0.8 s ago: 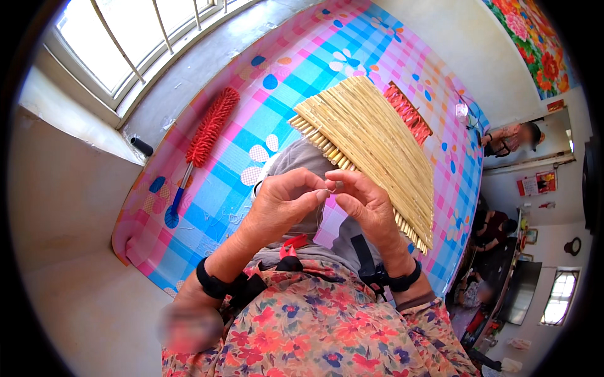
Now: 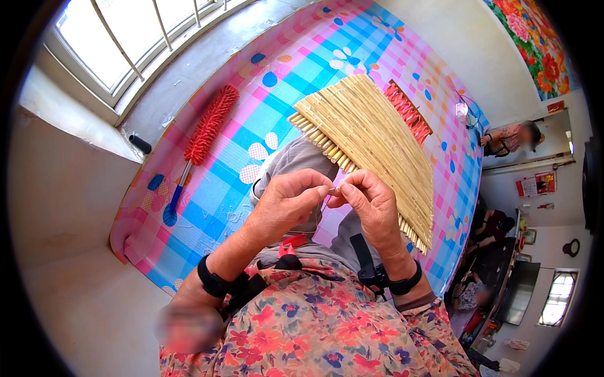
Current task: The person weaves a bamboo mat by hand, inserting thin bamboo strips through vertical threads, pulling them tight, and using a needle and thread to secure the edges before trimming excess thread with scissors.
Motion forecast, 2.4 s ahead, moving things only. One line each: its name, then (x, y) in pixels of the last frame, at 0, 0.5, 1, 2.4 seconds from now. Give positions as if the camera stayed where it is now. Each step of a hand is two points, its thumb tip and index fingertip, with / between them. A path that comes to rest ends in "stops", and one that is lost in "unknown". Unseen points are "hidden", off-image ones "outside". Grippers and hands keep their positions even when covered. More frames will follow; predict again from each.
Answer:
thin white thread: (332, 190) (335, 189) (359, 181) (366, 177)
left hand: (327, 189)/(331, 193) (331, 196)/(329, 189) (325, 199)/(323, 195) (205, 134)/(203, 133)
right hand: (345, 186)/(340, 187) (348, 187)/(345, 185) (402, 165)/(397, 164) (506, 237)/(503, 233)

